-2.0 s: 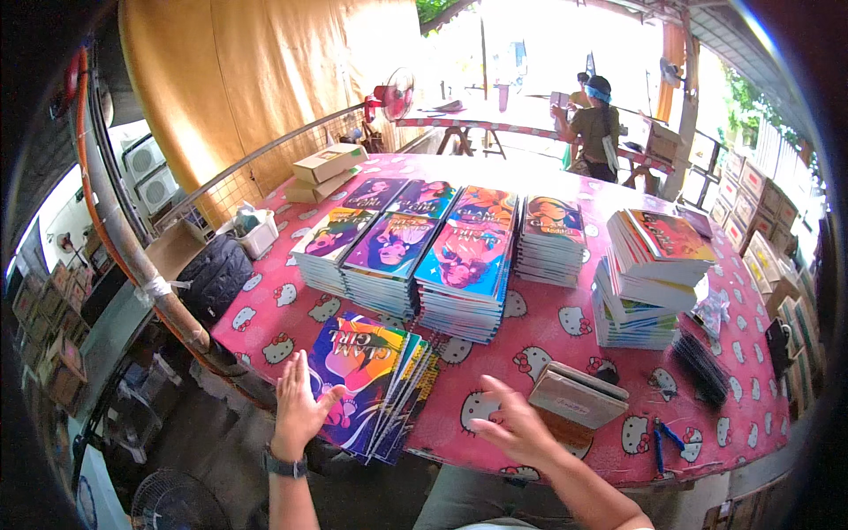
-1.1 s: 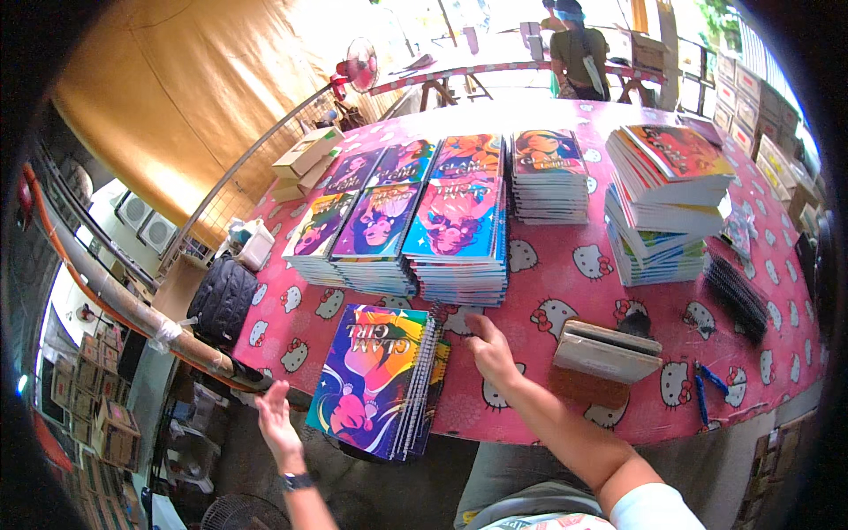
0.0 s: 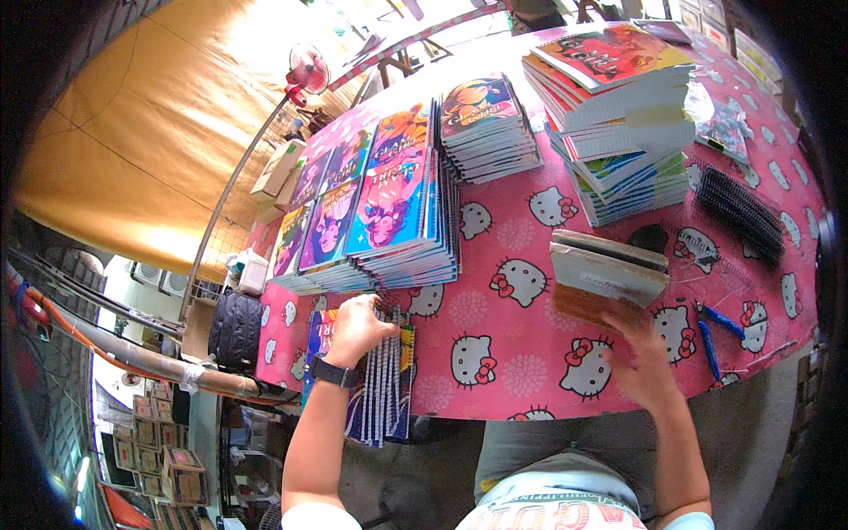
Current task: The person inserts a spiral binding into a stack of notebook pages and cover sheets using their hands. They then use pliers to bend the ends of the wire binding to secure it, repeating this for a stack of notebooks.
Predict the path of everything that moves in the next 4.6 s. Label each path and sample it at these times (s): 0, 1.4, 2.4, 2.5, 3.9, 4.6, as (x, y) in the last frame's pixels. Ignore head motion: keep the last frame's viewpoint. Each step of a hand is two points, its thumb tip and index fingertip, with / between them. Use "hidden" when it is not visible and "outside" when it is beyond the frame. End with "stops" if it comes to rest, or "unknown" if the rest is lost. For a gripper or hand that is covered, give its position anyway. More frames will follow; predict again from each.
blue-handled pliers: (710, 329) (429, 306) (431, 312) (429, 310) (419, 318) (415, 309)
left hand: (395, 331)/(377, 303) (403, 300)/(407, 298) stops
right hand: (616, 356)/(614, 318) (456, 316)/(448, 289) (453, 326)/(445, 293) (452, 325)/(443, 291) (443, 332)/(433, 302) (437, 324)/(428, 291)

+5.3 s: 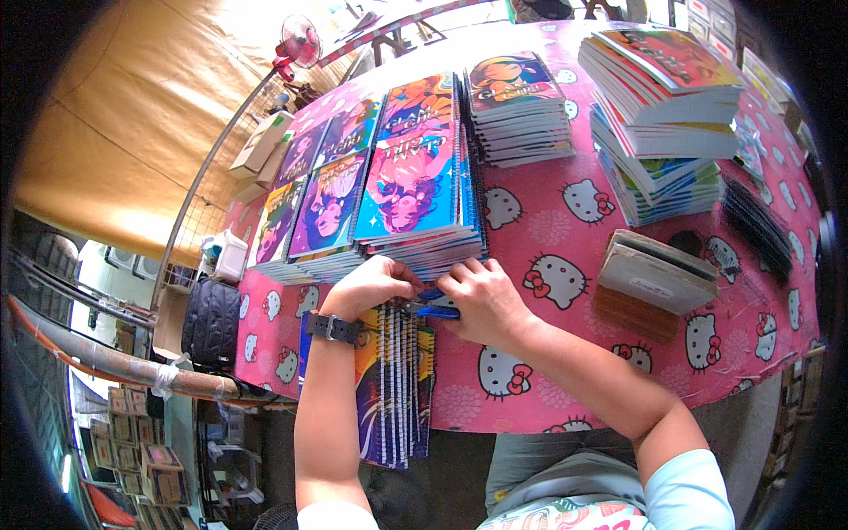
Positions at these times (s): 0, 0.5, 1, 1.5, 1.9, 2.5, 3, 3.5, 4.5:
blue-handled pliers: (435, 306) (434, 302) (429, 299) (528, 308) (569, 310) (569, 310) (569, 310) (569, 310) (542, 318)
left hand: (415, 292)/(421, 290) (414, 288)/(421, 288) (414, 286)/(420, 286) (414, 267)/(403, 269) (480, 260)/(459, 256) (612, 395)/(631, 369) (649, 386)/(660, 361) unknown
right hand: (447, 319)/(450, 286) (453, 315)/(455, 278) (447, 314)/(445, 281) (532, 327)/(535, 287) (515, 284)/(476, 298) (753, 257)/(742, 262) unknown

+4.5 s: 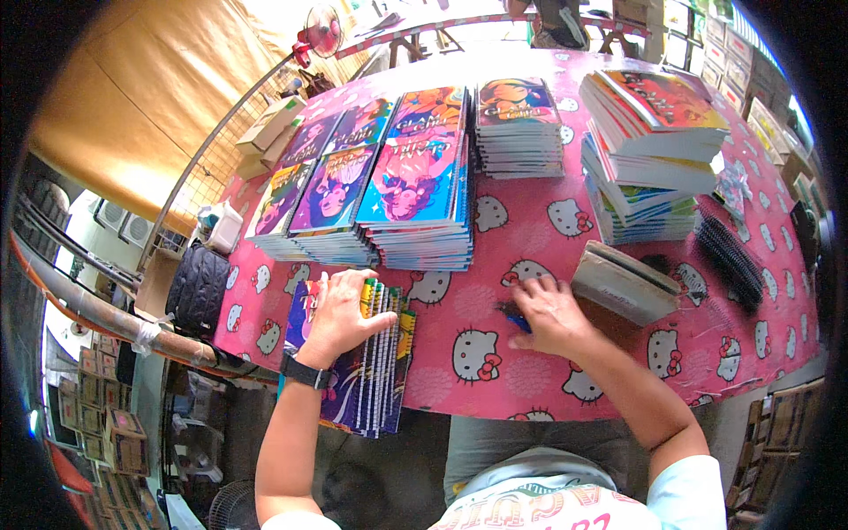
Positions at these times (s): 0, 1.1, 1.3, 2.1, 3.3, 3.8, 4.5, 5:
blue-handled pliers: (517, 317) (412, 293) (420, 308) (424, 307) hidden (428, 293) (423, 303) (432, 297)
right hand: (522, 338)/(523, 292) (424, 314)/(420, 289) (407, 305)/(409, 322) (407, 311)/(410, 316) (427, 307)/(423, 286) (420, 310)/(422, 296) (421, 331)/(428, 314) (440, 324)/(439, 290)

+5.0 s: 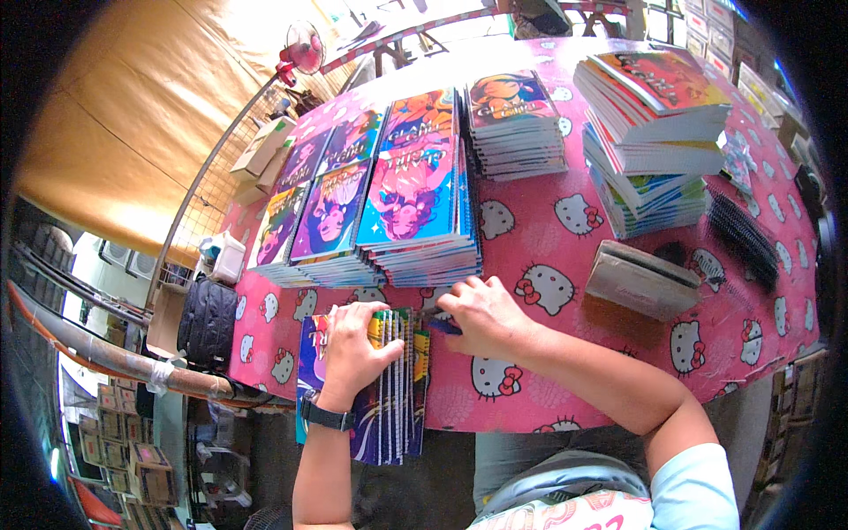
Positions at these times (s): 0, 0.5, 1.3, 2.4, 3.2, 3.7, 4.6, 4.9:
stack of purple Glam Girl spiral notebooks: (366, 383) (366, 383) (366, 383) (363, 376) (350, 364) stops
blue-handled pliers: (441, 322) (451, 343) (460, 303) (521, 310) (521, 310) (531, 319) (408, 440) (411, 441)
left hand: (398, 342)/(384, 310) (400, 342)/(384, 308) (399, 330)/(390, 307) (312, 450)/(318, 414) (395, 445)/(382, 444) (384, 429)/(383, 437) (402, 438)/(397, 435) (401, 437)/(396, 435)
right hand: (453, 342)/(449, 307) (430, 335)/(438, 342) (453, 337)/(443, 301) (436, 341)/(397, 295) (508, 336)/(503, 275) (552, 322)/(550, 269) (452, 425)/(440, 399) (454, 423)/(442, 399)

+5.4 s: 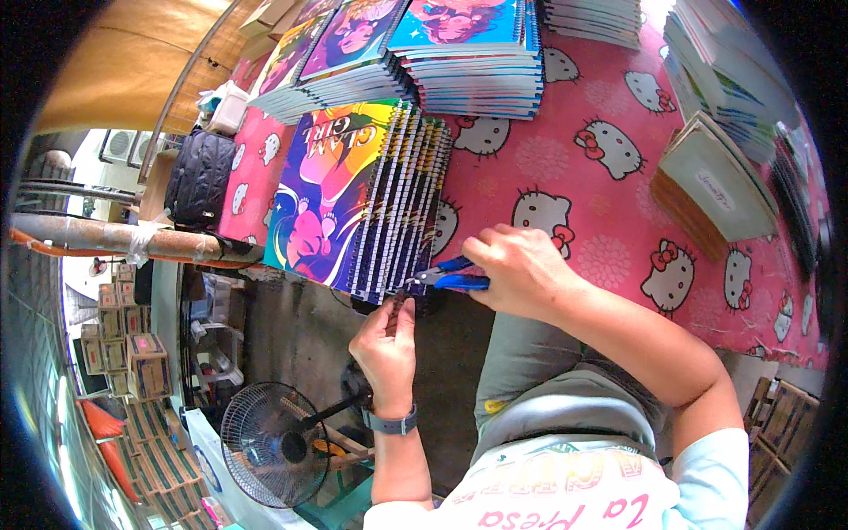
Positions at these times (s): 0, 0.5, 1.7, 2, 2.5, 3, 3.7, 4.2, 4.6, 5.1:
blue-handled pliers: (448, 276) (451, 276) (455, 266) (450, 272) (470, 268) (452, 290) (420, 283) (452, 268) (439, 271) (437, 272)
left hand: (410, 299)/(399, 296) (406, 297)/(401, 297) (398, 288)/(399, 289) (410, 285)/(395, 284) (411, 301)/(405, 302) (430, 309)/(416, 301) (418, 292)/(417, 290) (420, 294)/(426, 291) stops
right hand: (480, 293)/(478, 262) (481, 282)/(475, 252) (472, 279)/(465, 243) (468, 273)/(467, 253) (497, 272)/(489, 245) (487, 281)/(481, 265) (441, 266)/(431, 249) (474, 270)/(463, 241) (468, 262)/(463, 247) (463, 261)/(459, 248)

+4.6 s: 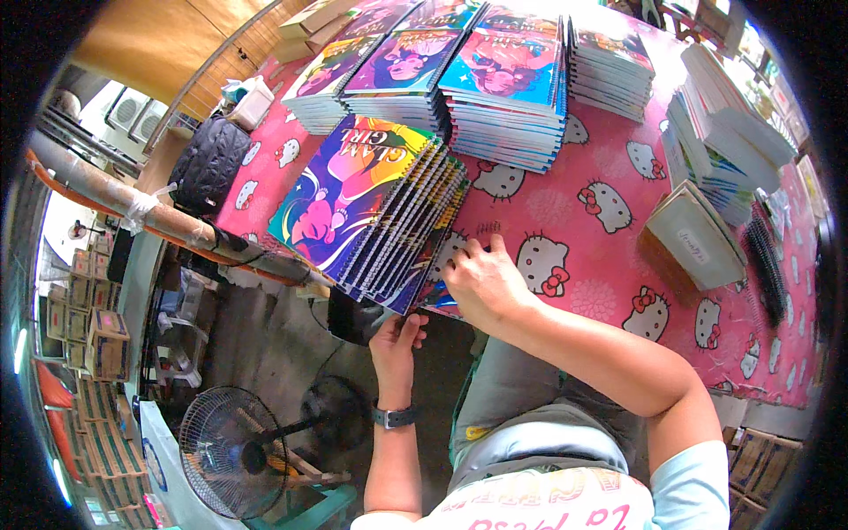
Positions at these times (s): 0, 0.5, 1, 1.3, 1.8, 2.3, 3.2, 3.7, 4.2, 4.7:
blue-handled pliers: (439, 294) (435, 296) (573, 264) (587, 267) (587, 267) (587, 267) (525, 285) (426, 292) stops
left hand: (414, 315)/(418, 312) (412, 312)/(417, 312) (486, 277)/(490, 257) (504, 252)/(517, 224) (665, 298)/(678, 264) (587, 309)/(595, 287) (373, 306)/(381, 299) (385, 295)/(384, 294) (379, 295)/(374, 292) (387, 296)/(380, 295)
right hand: (465, 290)/(461, 277) (460, 289)/(457, 277) (561, 284)/(576, 242) (589, 284)/(586, 256) (809, 301)/(800, 301) unknown

